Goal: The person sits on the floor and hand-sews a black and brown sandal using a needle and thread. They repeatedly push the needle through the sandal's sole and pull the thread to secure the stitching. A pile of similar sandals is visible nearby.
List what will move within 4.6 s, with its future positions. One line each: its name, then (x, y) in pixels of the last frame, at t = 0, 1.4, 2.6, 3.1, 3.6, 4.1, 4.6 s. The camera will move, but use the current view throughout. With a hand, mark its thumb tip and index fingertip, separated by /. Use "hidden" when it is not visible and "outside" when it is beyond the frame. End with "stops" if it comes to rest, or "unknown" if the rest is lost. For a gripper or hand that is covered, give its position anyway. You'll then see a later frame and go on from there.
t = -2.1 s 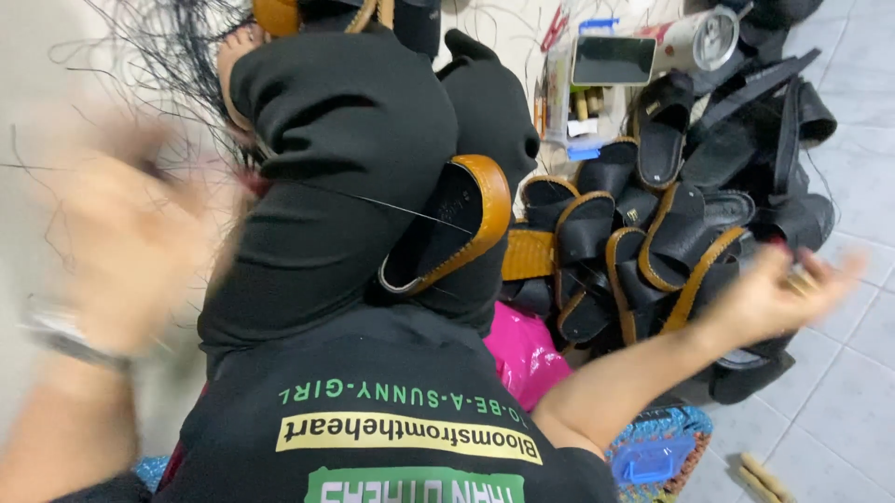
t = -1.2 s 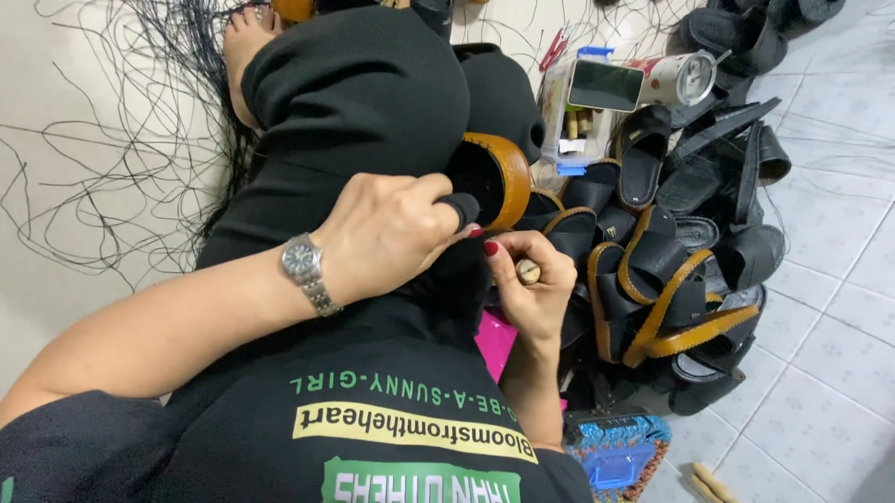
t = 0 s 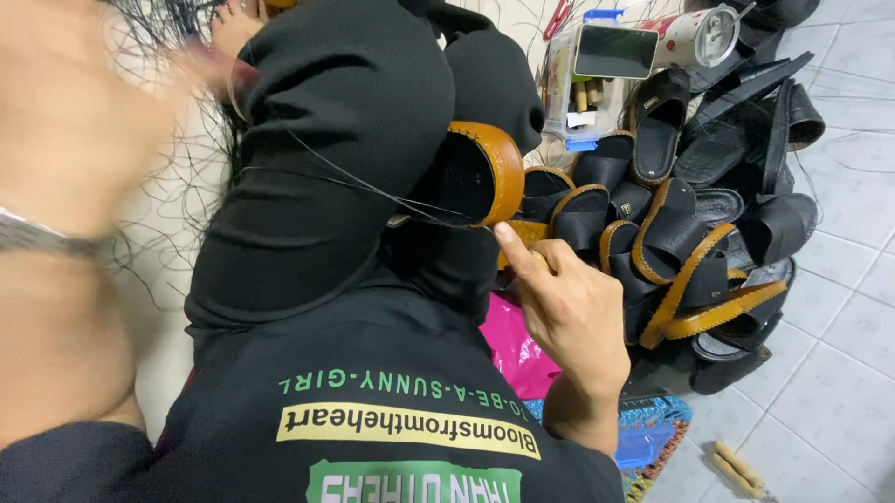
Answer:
black sandal with tan sole: (478, 176) (486, 173) (482, 177) (488, 170) (470, 166) (475, 167) (486, 159)
wooden-handled sewing awl: (537, 257) (511, 252) (555, 278) (485, 285) (695, 286) (527, 248) (536, 250)
black sewing thread: (357, 182) (465, 224) (492, 246) (458, 238) (460, 214) (476, 218) (475, 207)
left hand: (226, 48)/outside (450, 230)/(415, 223) (467, 229)/(471, 193) (426, 249)/(430, 222) (346, 181)/(400, 99) (466, 196)/(407, 195) (449, 170)/(418, 206)
right hand: (534, 260)/(504, 225) (496, 260)/(505, 221) (510, 275)/(513, 272) (494, 264)/(497, 257) (681, 236)/(678, 223) (478, 228)/(523, 191) (497, 208)/(498, 212)

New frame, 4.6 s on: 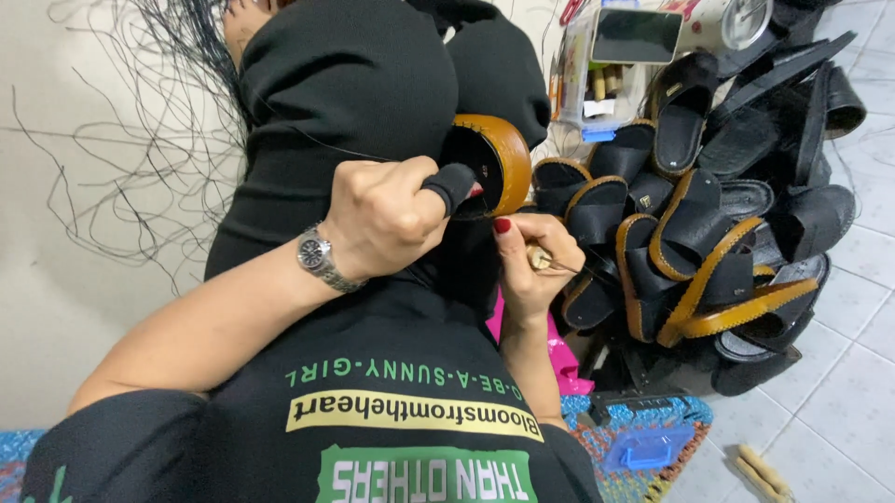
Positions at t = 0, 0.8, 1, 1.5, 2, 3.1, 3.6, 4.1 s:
black sandal with tan sole: (489, 168) (482, 182) (482, 182) (511, 181) (479, 194) (484, 194) (478, 200) (478, 182)
wooden-handled sewing awl: (541, 258) (550, 261) (551, 258) (549, 251) (508, 276) (546, 294) (555, 280) (792, 357)
black sewing thread: (478, 217) (375, 187) (423, 214) (338, 155) hidden (489, 263) (490, 269) (377, 178)
left hand: (451, 181)/(421, 217) (82, 30)/(117, 60) (407, 228)/(381, 144) (489, 213)/(464, 203) (436, 247)/(437, 229) (465, 241)/(474, 207) (451, 251)/(449, 233) (379, 205)/(374, 168)
right hand: (501, 216)/(503, 221) (540, 262)/(512, 229) (549, 264)/(513, 227) (549, 273)/(524, 221) (501, 284)/(496, 246) (493, 298)/(500, 290) (522, 275)/(515, 278) (871, 370)/(866, 357)

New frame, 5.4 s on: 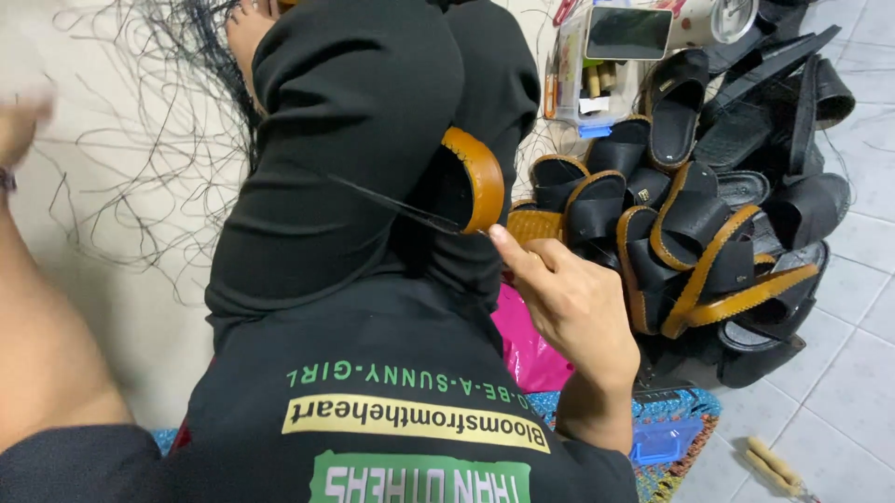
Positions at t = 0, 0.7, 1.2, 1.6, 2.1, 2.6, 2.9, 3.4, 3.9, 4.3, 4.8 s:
black sandal with tan sole: (467, 182) (490, 184) (498, 188) (481, 178) (471, 198) (478, 188) (472, 186) (458, 172) (455, 175) (460, 175) (440, 145)
wooden-handled sewing awl: (533, 258) (542, 264) (531, 250) (515, 269) (504, 273) (546, 311) (555, 297) (534, 283) (785, 353) (515, 260) (506, 236)
black sewing thread: (392, 203) hidden hidden (453, 246) (313, 227) (489, 260) (490, 263) (466, 243) (374, 187) (468, 229) (449, 215)
left hand: (45, 91)/(33, 96) (478, 218)/(460, 192) (482, 201)/(458, 207) (458, 236)/(485, 187) (443, 274)/(459, 253) (455, 245)/(465, 219) (469, 241)/(482, 196) (449, 255)/(445, 238) unknown
right hand: (515, 265)/(496, 229) (543, 287)/(508, 224) (526, 263)/(503, 218) (502, 278)/(506, 243) (503, 275)/(499, 259) (518, 310)/(510, 283) (494, 299)/(502, 292) (500, 272)/(488, 257) (813, 332)/(814, 341) (472, 238)/(476, 243) (460, 219)/(463, 221)

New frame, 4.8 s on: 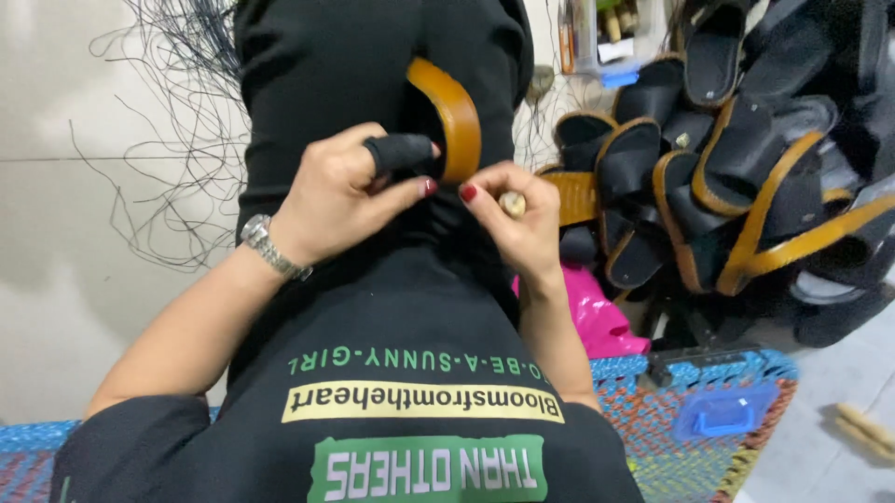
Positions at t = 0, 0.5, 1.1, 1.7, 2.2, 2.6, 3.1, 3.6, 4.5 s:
black sandal with tan sole: (445, 123) (426, 117) (437, 119) (451, 135) (451, 135) (470, 143) (475, 145) (453, 157) (453, 157)
wooden-handled sewing awl: (513, 204) (506, 192) (508, 193) (491, 332) (520, 216) (532, 216) (519, 201) (489, 242) (485, 227)
black sewing thread: (447, 187) (449, 175) (458, 175) (457, 232) (353, 171) (315, 150) (288, 139) (446, 221) (455, 214)
left hand: (438, 188)/(412, 182) (440, 176)/(432, 141) (454, 176)/(444, 146) (451, 197)/(418, 197) (241, 134)/(149, 120) (460, 192)/(424, 173) (460, 161)/(446, 160) (410, 210)/(413, 211) (432, 219)/(439, 201)
right hand: (463, 191)/(467, 193) (456, 176)/(459, 183) (461, 179)/(464, 183) (477, 314)/(454, 317) (508, 226)/(477, 192) (532, 240)/(493, 180) (510, 224)/(485, 174) (482, 245)/(485, 220) (491, 232)/(478, 215)

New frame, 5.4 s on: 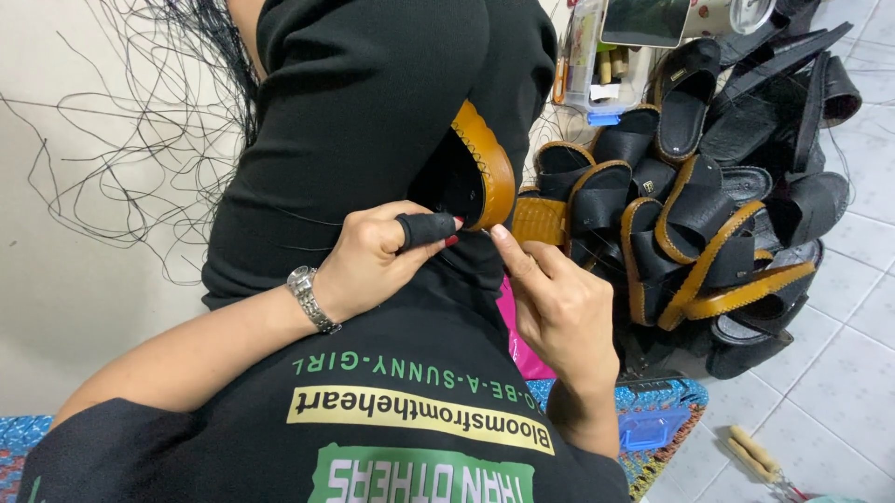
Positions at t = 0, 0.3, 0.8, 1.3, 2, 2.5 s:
black sandal with tan sole: (473, 170) (473, 170) (473, 170) (476, 184) (468, 185) (450, 182)
wooden-handled sewing awl: (515, 251) (529, 272) (506, 257) (541, 287) (544, 284) (804, 387)
black sewing thread: (315, 219) (320, 222) (470, 237) (483, 256) (473, 265) (367, 199)
left hand: (445, 237)/(455, 227) (449, 242)/(457, 235) (449, 240)/(459, 225) (465, 244)/(471, 212) (446, 267)/(437, 254) unknown
right hand: (519, 268)/(493, 235) (525, 280)/(497, 232) (499, 259)/(493, 234) (487, 276)/(494, 269) (505, 286)/(497, 282) (811, 346)/(831, 357)

